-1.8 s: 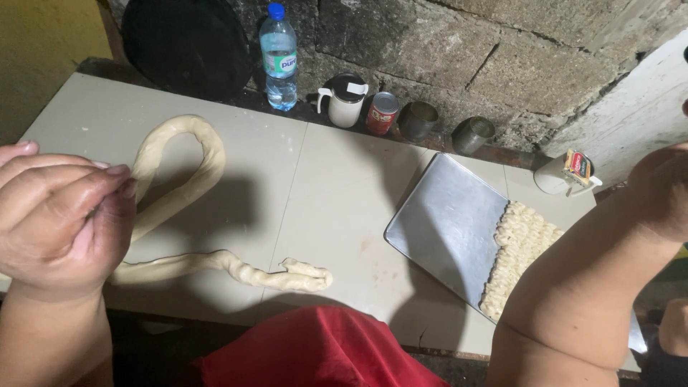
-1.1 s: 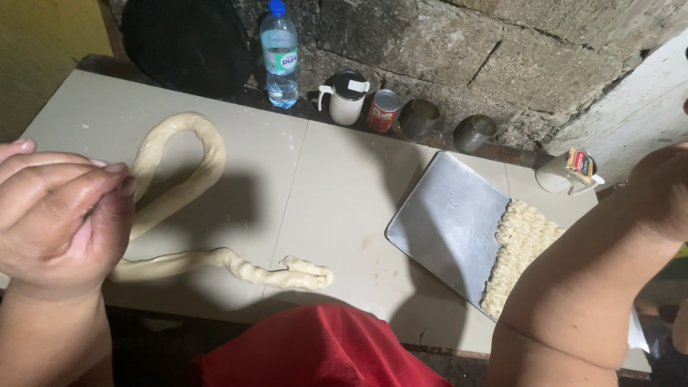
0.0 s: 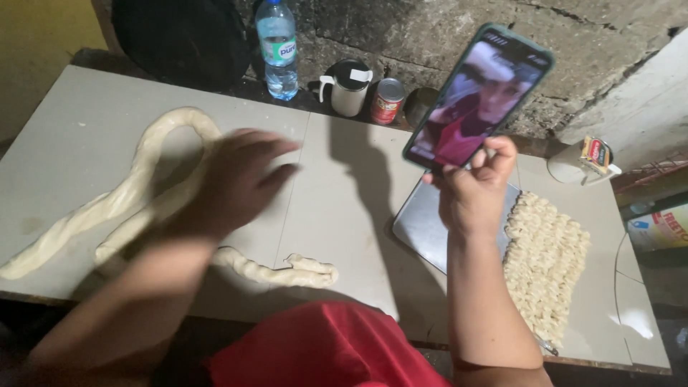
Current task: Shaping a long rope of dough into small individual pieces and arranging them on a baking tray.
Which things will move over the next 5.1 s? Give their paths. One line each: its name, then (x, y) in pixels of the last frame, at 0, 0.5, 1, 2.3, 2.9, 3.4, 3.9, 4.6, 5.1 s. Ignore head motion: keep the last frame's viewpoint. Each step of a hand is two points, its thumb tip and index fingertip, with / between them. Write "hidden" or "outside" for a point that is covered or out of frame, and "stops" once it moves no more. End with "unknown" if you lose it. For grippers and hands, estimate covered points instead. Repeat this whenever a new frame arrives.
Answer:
smartphone: (478, 100) (402, 133) (387, 130) (381, 76) (397, 84) (405, 94) stops
long dough rope: (185, 189) (185, 189) (185, 189) (185, 189) (185, 189) (185, 189) (185, 189) (197, 178) (189, 187)
ribbed metal can: (419, 105) (419, 105) (419, 105) (419, 105) (438, 103) (455, 121) stops
left hand: (294, 165)/(301, 147) (377, 148)/(386, 136) (362, 148)/(356, 134) (255, 251)/(258, 247) (252, 264)/(255, 251) (250, 263)/(252, 251) (254, 265)/(254, 254) (270, 289)/(268, 249) (296, 272)/(299, 237)
right hand: (447, 166)/(492, 147) (398, 175)/(423, 155) (406, 132)/(401, 125) (390, 86)/(375, 94) (400, 100)/(398, 94) (412, 104)/(404, 103) (388, 105)/(412, 96) (339, 223)/(341, 203) (297, 277)/(303, 241)

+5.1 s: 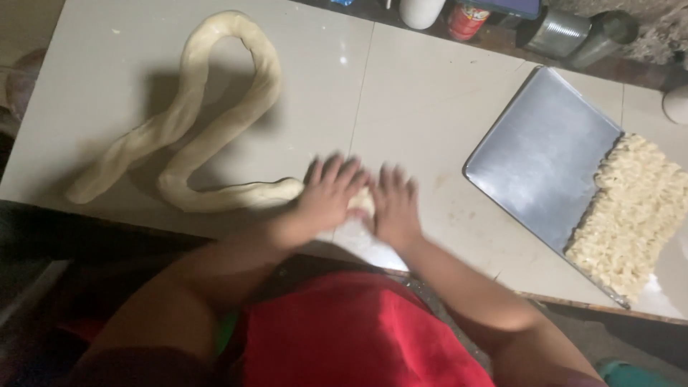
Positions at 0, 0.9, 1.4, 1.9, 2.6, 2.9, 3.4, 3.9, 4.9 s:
long dough rope: (247, 111) (246, 114) (251, 111) (252, 109) (252, 109) (251, 108) (253, 110) (262, 106) (278, 119)
left hand: (362, 209)/(365, 172) (334, 209)/(328, 163) (197, 175)/(168, 174) (202, 182)/(185, 173) (200, 172)/(177, 143) (275, 232)/(263, 196) (373, 236)/(378, 213) (399, 227)/(413, 197) (490, 251)/(482, 250)
right hand: (362, 214)/(371, 177) (359, 199)/(359, 160) (361, 244)/(368, 204) (368, 243)/(367, 208) (371, 238)/(370, 209) (378, 235)/(382, 206) (435, 254)/(445, 240) (441, 244)/(449, 208) (493, 236)/(495, 221)

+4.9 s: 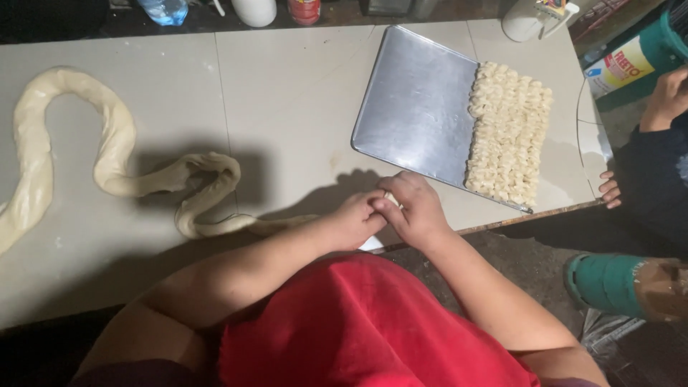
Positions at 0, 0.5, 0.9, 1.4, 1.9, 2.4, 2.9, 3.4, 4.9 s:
long dough rope: (110, 167) (123, 162) (126, 161) (121, 169) (112, 172) (122, 168) stops
small dough piece: (391, 199) (428, 150) (474, 114) hidden hidden hidden hidden hidden hidden
small dough piece: hidden hidden hidden (375, 191) (379, 195) (424, 149) (472, 113) hidden hidden
small dough piece: hidden hidden hidden hidden hidden hidden hidden (384, 190) (368, 192)
left hand: (388, 214)/(382, 215) (396, 222)/(398, 219) (362, 205)/(361, 203) (377, 210)/(381, 158) (377, 212)/(374, 211) (387, 219)/(388, 215) (365, 210)/(367, 200) (371, 214)/(364, 210) (369, 207)/(362, 203)
right hand: (375, 201)/(377, 187) (414, 149)/(419, 154) (475, 123)/(478, 112) (370, 201)/(370, 187) (367, 196)/(376, 185) (402, 151)/(406, 146) (468, 126)/(473, 117) (375, 195)/(376, 184) (369, 192)/(365, 182)

